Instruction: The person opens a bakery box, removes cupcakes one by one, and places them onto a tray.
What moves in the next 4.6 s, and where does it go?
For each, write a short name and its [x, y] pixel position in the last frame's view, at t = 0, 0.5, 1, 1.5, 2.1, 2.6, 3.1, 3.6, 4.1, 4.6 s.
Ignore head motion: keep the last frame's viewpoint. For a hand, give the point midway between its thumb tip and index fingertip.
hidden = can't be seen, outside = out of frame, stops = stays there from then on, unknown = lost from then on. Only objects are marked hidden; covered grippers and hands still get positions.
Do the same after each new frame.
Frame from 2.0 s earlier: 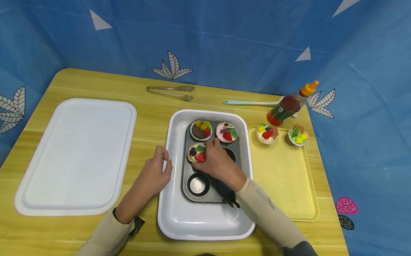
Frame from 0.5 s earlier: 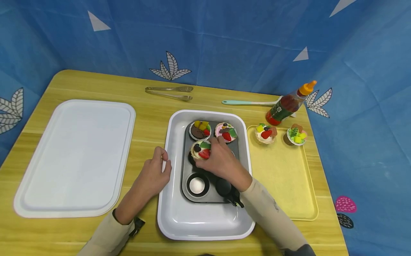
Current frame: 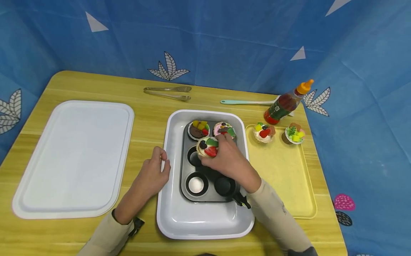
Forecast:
white cream cupcake with strawberry and dark berry: [207, 147] [218, 144] [239, 141] [262, 140] [268, 147] [268, 152] stops
right hand: [210, 148] [219, 145] [240, 141] [260, 141] [264, 151] [268, 155] [268, 156] [267, 156] [266, 155] [269, 151]

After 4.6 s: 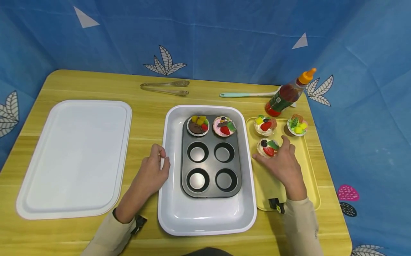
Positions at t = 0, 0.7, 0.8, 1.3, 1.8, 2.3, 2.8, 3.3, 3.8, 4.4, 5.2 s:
right hand: [270, 145] [260, 135] [255, 133] [231, 123] [225, 120] [221, 122] [220, 123] [220, 126] [220, 126] [221, 126] [222, 123]

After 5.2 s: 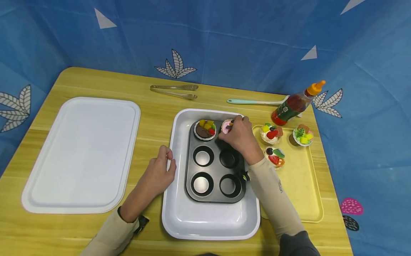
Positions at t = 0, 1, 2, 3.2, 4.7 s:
pink frosted cupcake: [229, 128] [236, 127] [264, 127] [311, 144] [305, 157]
right hand: [228, 128] [235, 127] [264, 125] [307, 142] [305, 155]

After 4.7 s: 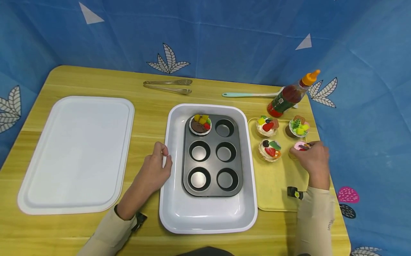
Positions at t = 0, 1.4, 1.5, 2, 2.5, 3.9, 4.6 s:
right hand: [302, 147] [303, 136] [300, 133] [267, 122] [227, 117] [199, 122] [200, 125]

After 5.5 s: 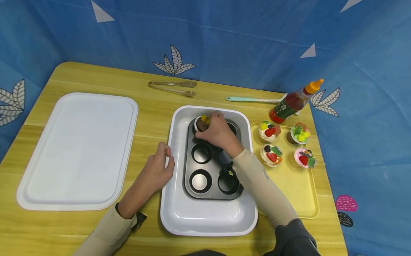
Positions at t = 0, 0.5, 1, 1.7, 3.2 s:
chocolate cupcake with yellow fruit: [204, 124] [208, 124] [218, 122] [247, 131] [274, 173]
right hand: [205, 125] [209, 125] [218, 123] [245, 131] [274, 171]

